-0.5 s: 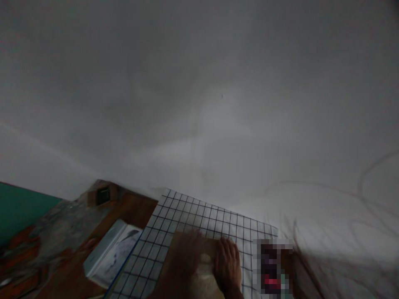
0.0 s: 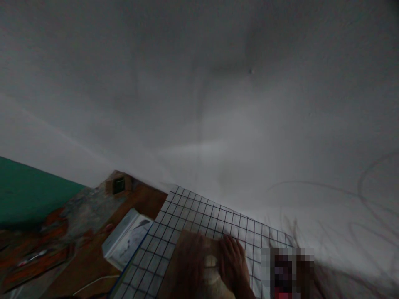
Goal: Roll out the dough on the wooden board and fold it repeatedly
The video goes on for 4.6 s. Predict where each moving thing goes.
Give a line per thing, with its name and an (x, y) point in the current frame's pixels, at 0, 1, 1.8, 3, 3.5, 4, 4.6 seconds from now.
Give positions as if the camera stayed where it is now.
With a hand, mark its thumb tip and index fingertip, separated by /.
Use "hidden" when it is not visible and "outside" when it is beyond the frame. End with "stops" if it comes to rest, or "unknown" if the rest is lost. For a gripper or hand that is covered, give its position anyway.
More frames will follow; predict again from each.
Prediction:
wooden rolling pin: (211, 264) (214, 273) (213, 277) (209, 293) outside (206, 298) (211, 292)
pale dough: (211, 262) (214, 263) (215, 263) (215, 269) (214, 274) (215, 269) (216, 270)
left hand: (200, 258)/(206, 240) (205, 254)/(213, 239) (201, 263)/(209, 247) (198, 282)/(208, 266) (195, 290)/(204, 274) (192, 298)/(201, 284) (201, 265)/(212, 251)
right hand: (222, 257)/(221, 240) (228, 263)/(228, 244) (227, 270)/(227, 251) outside/(227, 285) outside/(221, 296) outside/(216, 297) (229, 280)/(228, 266)

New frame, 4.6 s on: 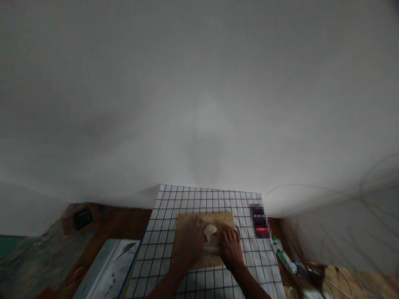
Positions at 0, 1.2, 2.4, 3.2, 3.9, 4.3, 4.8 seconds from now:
wooden rolling pin: (211, 250) (211, 252) (212, 238) (212, 254) (213, 228) (213, 236) (211, 259)
left hand: (199, 236)/(205, 222) (201, 243)/(208, 224) (199, 238)/(201, 220) (202, 239)/(206, 226) (207, 217)/(209, 214) (205, 223)/(207, 211) (200, 250)/(204, 235)
right hand: (222, 238)/(219, 229) (222, 246)/(220, 229) (222, 232)/(216, 219) (226, 246)/(221, 231) (223, 222)/(220, 219) (226, 230)/(223, 217) (222, 255)/(222, 237)

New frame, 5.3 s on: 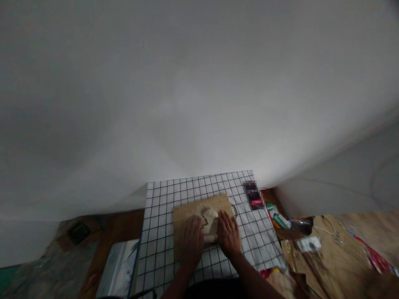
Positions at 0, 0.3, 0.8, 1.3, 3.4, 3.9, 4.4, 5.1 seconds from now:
wooden rolling pin: (211, 238) (210, 234) (211, 226) (213, 212) (243, 222) (228, 223) (210, 225) (209, 227)
left hand: (201, 233)/(202, 219) (202, 225)/(204, 212) (208, 207)/(209, 207) (211, 198)/(213, 194) unknown
right hand: (222, 228)/(218, 215) (220, 225)/(217, 212) (221, 221)/(217, 210) (224, 219)/(219, 208) (247, 238)/(248, 236) unknown

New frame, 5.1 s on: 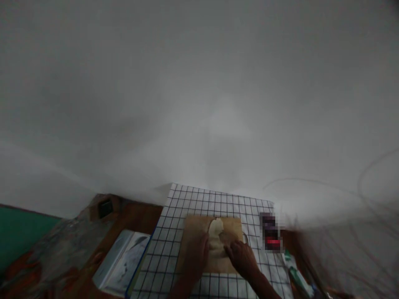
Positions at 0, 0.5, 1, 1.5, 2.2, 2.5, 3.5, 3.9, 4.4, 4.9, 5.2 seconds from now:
wooden rolling pin: (216, 247) (215, 242) (213, 243) (216, 250) (217, 254) (217, 253) (218, 252) (218, 255) (218, 250) (217, 252) (218, 254)
right hand: (226, 246)/(229, 250) (221, 234)/(216, 222) (220, 233)/(216, 220) (223, 233)/(222, 218) (227, 247)/(229, 232) (228, 245)/(229, 229) (230, 246)/(230, 229) (230, 250)/(230, 233) (229, 243)/(228, 226) (229, 249)/(230, 233) (229, 252)/(230, 236)

